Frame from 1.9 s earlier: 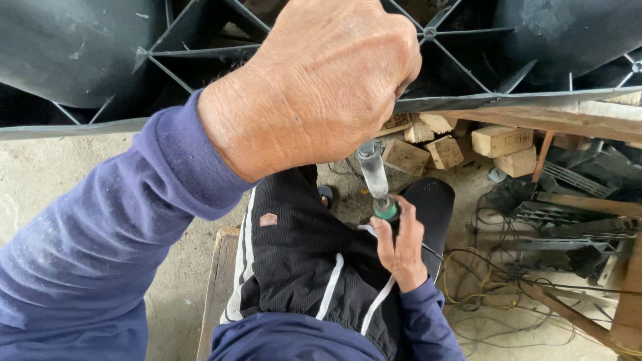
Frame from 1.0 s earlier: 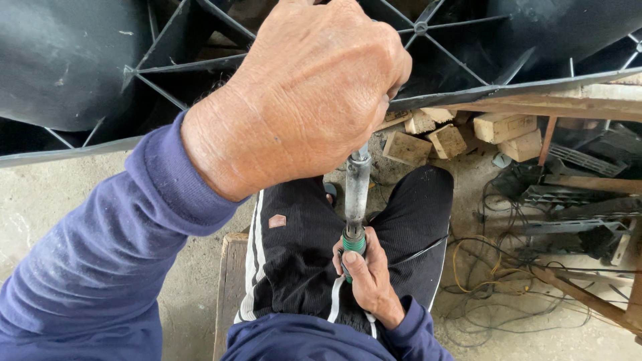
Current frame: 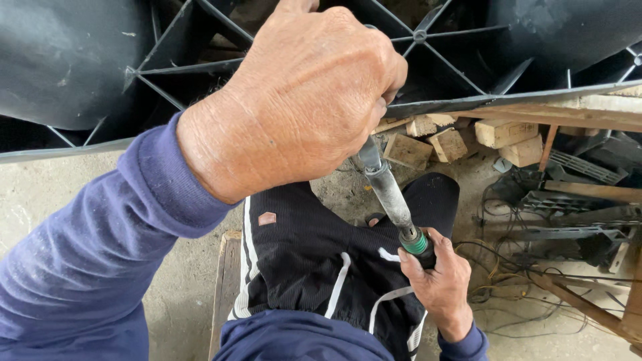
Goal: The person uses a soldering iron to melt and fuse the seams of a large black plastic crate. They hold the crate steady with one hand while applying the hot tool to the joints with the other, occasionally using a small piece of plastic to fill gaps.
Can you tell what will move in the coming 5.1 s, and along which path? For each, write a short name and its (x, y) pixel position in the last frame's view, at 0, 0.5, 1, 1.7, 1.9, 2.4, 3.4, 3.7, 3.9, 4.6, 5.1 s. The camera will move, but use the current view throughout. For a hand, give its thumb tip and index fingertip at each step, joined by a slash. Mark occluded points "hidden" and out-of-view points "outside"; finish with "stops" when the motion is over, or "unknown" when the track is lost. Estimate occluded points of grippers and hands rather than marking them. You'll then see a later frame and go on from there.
soldering iron with green and black handle: (399, 214) (406, 208) (427, 204) (430, 195) (428, 194) (431, 199) (436, 193) (435, 192) (434, 191) (429, 204) (426, 198)
left hand: (374, 101)/(365, 112) (386, 97)/(373, 104) (379, 106)/(367, 100) (374, 105)/(364, 97) (371, 102)/(362, 97) (365, 103)/(359, 108) (349, 103)/(355, 105) (349, 105)/(356, 106) (347, 108)/(355, 108) (357, 108)/(356, 100) (364, 97)/(363, 88)
right hand: (403, 249)/(422, 228) (412, 243)/(435, 221) (438, 234)/(472, 208) (447, 229)/(476, 196) (445, 230)/(474, 196) (448, 234)/(475, 205) (455, 226)/(483, 193) (453, 223)/(482, 191) (453, 223)/(480, 191) (445, 235)/(469, 209) (441, 228)/(466, 201)

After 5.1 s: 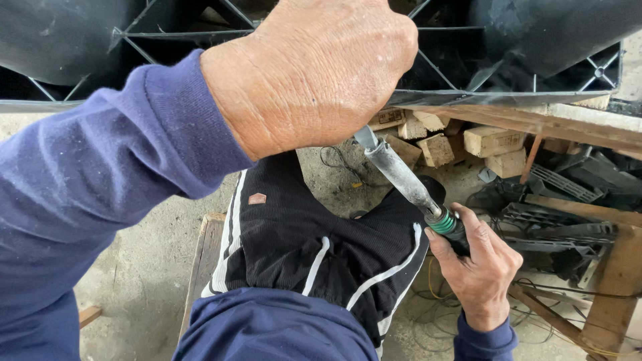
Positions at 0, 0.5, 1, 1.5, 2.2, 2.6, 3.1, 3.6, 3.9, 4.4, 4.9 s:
soldering iron with green and black handle: (418, 195) (422, 193) (429, 189) (426, 191) (418, 197) (419, 200) (423, 194) (428, 189) (428, 190) (422, 190) (403, 204)
left hand: (365, 80)/(365, 70) (368, 76)/(370, 66) (363, 80)/(364, 64) (370, 79)/(367, 67) (369, 79)/(365, 73) (370, 79)/(365, 73) (370, 79)/(365, 76) (361, 82)/(354, 77) (362, 83)/(357, 77) (356, 89)/(357, 83) (373, 86)/(359, 87)
right hand: (430, 226)/(458, 201) (433, 224)/(463, 200) (442, 220)/(475, 195) (440, 224)/(471, 197) (425, 229)/(456, 205) (425, 233)/(458, 211) (433, 225)/(465, 205) (441, 222)/(475, 196) (441, 223)/(473, 197) (432, 224)/(467, 199) (410, 242)/(430, 220)

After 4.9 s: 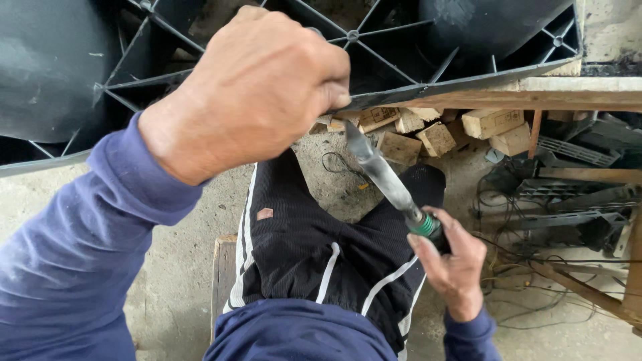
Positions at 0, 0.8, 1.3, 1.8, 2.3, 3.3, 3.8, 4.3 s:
soldering iron with green and black handle: (400, 198) (378, 201) (375, 193) (373, 192) (364, 187) (364, 185) (370, 194) (367, 192)
left hand: (333, 93)/(322, 96) (339, 198)/(344, 195) (360, 230)/(370, 216) (359, 228)/(370, 216) (314, 124)/(271, 94) (311, 106)/(274, 79) (295, 104)/(255, 71) (297, 107)/(265, 78)
right hand: (415, 234)/(430, 209) (376, 244)/(370, 232) (367, 238)/(365, 224) (365, 235)/(362, 224) (344, 228)/(339, 219) (340, 226)/(338, 212) (354, 234)/(348, 231) (354, 232)/(346, 231)

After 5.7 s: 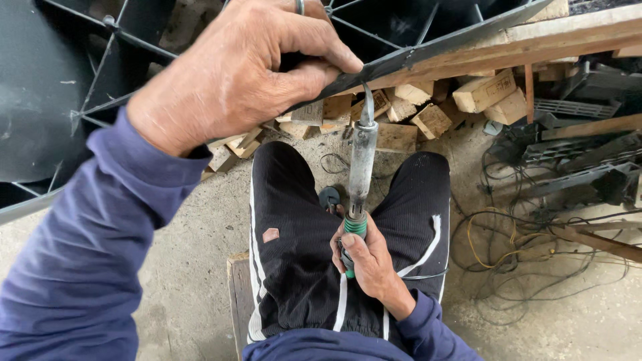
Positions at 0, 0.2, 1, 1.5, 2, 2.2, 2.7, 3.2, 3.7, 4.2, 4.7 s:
soldering iron with green and black handle: (359, 188) (355, 190) (370, 193) (367, 194) (391, 192) (391, 194) (378, 194) (373, 190) (373, 190) (368, 192) (363, 193)
left hand: (333, 75)/(351, 68) (341, 86)/(346, 70) (294, 15)/(280, 16) (287, 114)/(241, 84) (346, 137)/(343, 133) (361, 100)/(357, 94) (333, 106)/(334, 100) (328, 142)/(320, 131) (314, 146)/(303, 137) (290, 131)/(239, 113) (289, 119)/(241, 106)
right hand: (348, 235)/(342, 232) (344, 238)/(340, 235) (360, 239)/(352, 240) (359, 239)/(351, 240) (374, 238)/(361, 234) (375, 241)/(363, 236) (368, 239)/(358, 235) (365, 237)/(356, 234) (366, 235)/(356, 234) (355, 237)/(346, 232) (347, 236)/(339, 227)

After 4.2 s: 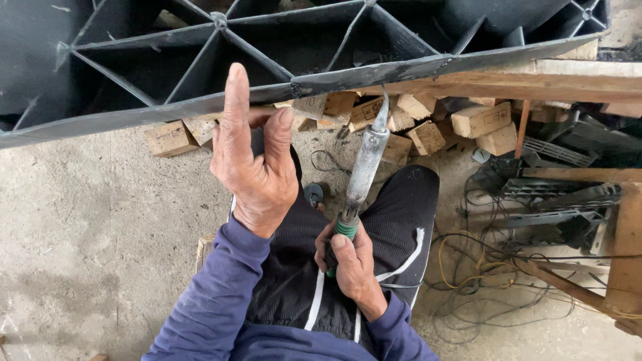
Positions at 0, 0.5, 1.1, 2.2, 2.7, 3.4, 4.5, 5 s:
soldering iron with green and black handle: (358, 191) (353, 191) (349, 191) (351, 194) (338, 193) (337, 190) (348, 197) (345, 198)
left hand: (292, 112)/(238, 81) (291, 100)/(242, 74) (294, 105)/(245, 82) (292, 94)/(242, 80) (296, 99)/(244, 87) (303, 104)/(251, 91) (284, 99)/(241, 90) (286, 99)/(245, 89)
right hand: (338, 235)/(329, 228) (330, 233)/(323, 222) (323, 233)/(320, 210) (334, 238)/(327, 237) (315, 241)/(308, 237) (311, 232)/(304, 227) (328, 241)/(322, 241) (327, 243)/(320, 242)

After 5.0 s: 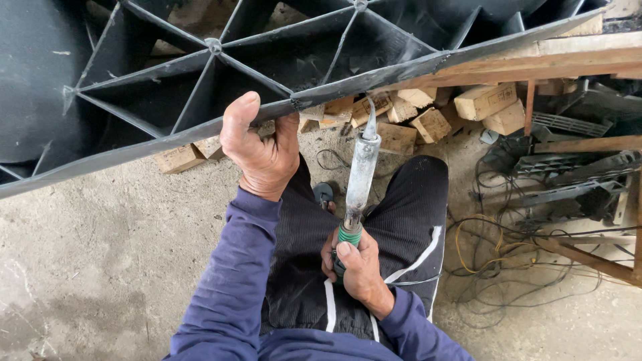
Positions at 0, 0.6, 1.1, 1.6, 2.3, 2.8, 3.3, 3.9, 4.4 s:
right hand: (344, 244)/(337, 243) (331, 241)/(327, 212) (326, 241)/(325, 209) (322, 239)/(321, 218) (321, 236)/(323, 212) (342, 238)/(341, 239) (339, 241)/(338, 243) (337, 240)/(335, 240) (327, 240)/(328, 213)

